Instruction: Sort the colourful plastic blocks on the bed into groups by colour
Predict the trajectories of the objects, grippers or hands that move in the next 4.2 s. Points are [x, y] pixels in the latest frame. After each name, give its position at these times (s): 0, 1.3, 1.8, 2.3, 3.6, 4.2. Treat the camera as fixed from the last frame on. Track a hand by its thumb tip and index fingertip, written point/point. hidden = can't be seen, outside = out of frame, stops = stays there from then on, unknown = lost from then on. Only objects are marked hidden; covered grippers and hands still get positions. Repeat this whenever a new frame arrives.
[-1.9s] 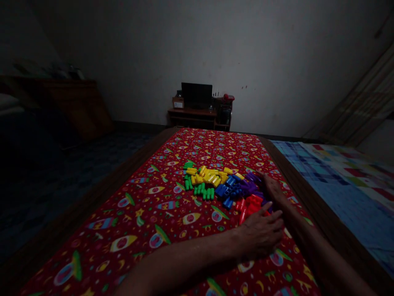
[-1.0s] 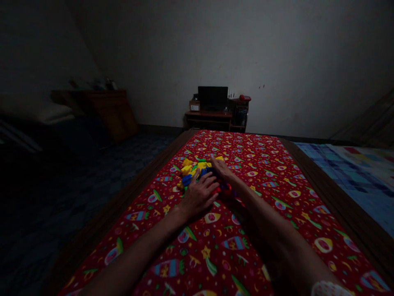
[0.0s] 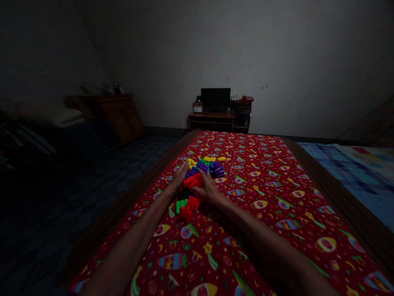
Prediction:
pile of colourful plastic blocks: [199, 177] [200, 189] [196, 192] [199, 182] [198, 174] [197, 182]
left hand: [189, 164]/[193, 162] [203, 156]/[208, 154] [184, 214]/[185, 186] [197, 197]/[195, 176] [195, 188]/[197, 184] [184, 152]/[188, 152]
right hand: [191, 190]/[196, 169] [210, 156]/[202, 159] [217, 184]/[212, 173] [210, 188]/[207, 173] [208, 178]/[201, 174] [263, 191]/[261, 182]

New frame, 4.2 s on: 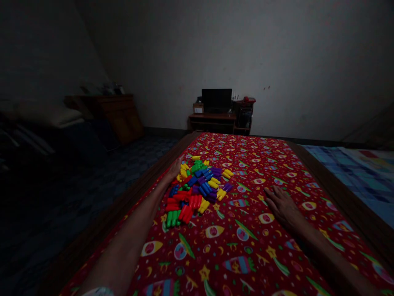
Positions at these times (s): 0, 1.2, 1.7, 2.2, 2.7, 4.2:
pile of colourful plastic blocks: [196, 189] [209, 196] [203, 194] [219, 195] [237, 198] [239, 198]
left hand: [182, 157]/[186, 156] [218, 164]/[219, 160] [166, 192]/[167, 183] [205, 191]/[203, 181] [218, 173]/[222, 165] [200, 174]/[199, 168]

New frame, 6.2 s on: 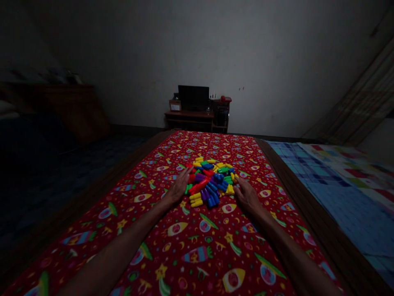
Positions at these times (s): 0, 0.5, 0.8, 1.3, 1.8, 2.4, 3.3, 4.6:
yellow plastic block: [234, 177] [239, 170] [263, 166] [253, 166] stops
yellow plastic block: hidden [221, 166] [221, 166] [221, 166] [221, 166] [221, 166] [256, 163] [255, 162]
left hand: [188, 176]/[193, 170] [182, 174]/[184, 168] [181, 175]/[184, 169] [181, 175]/[184, 170] [182, 175]/[186, 171] stops
right hand: [235, 187]/[233, 178] [245, 171]/[243, 175] [269, 167]/[267, 170] [234, 163]/[231, 160] [253, 158]/[252, 157] [229, 162]/[225, 159] [258, 163]/[255, 162] [219, 171]/[217, 167]

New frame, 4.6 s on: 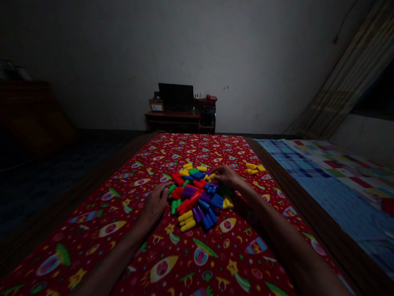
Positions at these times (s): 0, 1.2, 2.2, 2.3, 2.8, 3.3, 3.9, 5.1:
yellow plastic block: [210, 177] [257, 170] hidden hidden hidden hidden hidden hidden
yellow plastic block: [227, 203] [227, 203] [227, 203] [227, 203] [227, 198] [252, 175] [261, 179] hidden
yellow three-prong plastic block: [187, 220] [187, 220] [187, 220] [187, 220] [187, 220] [187, 220] [187, 220] [258, 174]
right hand: [213, 178]/[209, 174] [215, 172]/[210, 170] [254, 165]/[254, 165] [256, 167]/[256, 165] [229, 203]/[226, 201] [250, 181]/[249, 175] [217, 197]/[211, 196] [263, 170]/[260, 172]

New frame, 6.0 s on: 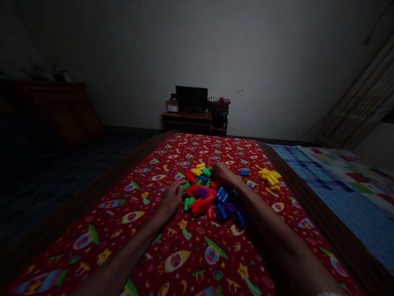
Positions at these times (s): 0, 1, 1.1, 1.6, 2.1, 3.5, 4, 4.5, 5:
yellow plastic block: [212, 169] [279, 181] [281, 182] hidden hidden hidden hidden hidden hidden
yellow plastic block: [201, 166] [201, 166] [201, 166] [199, 167] [254, 159] hidden hidden hidden hidden
yellow plastic block: [196, 172] [196, 172] [196, 172] [196, 172] [196, 172] [208, 156] [272, 170] hidden hidden
right hand: [215, 174]/[211, 175] [285, 173]/[283, 175] [284, 165]/[281, 166] [199, 170]/[196, 169] [253, 161]/[252, 156] [207, 159]/[204, 155] [275, 168]/[271, 165] [285, 169]/[280, 169] [285, 167]/[277, 171]

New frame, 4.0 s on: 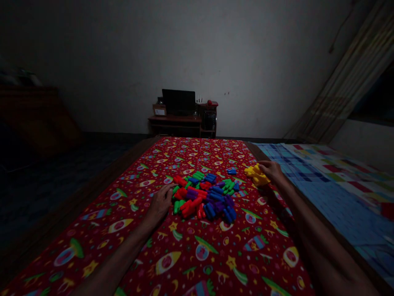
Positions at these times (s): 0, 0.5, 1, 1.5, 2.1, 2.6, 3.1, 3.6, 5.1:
pile of colourful plastic blocks: [204, 196] [204, 196] [204, 196] [203, 197] [194, 208] [193, 211] stops
blue plastic block: hidden hidden hidden hidden [199, 180] [212, 175] [227, 171] stops
blue plastic block: hidden hidden hidden hidden [190, 183] [190, 183] [190, 183] [187, 183] [231, 175]
right hand: [260, 166]/[256, 164] [268, 167]/[265, 167] [268, 165]/[262, 169] [223, 168]/[219, 173] [203, 174]/[200, 173] [212, 178]/[209, 171] [224, 172]/[221, 172] [188, 189]/[182, 186] [183, 176]/[176, 176]

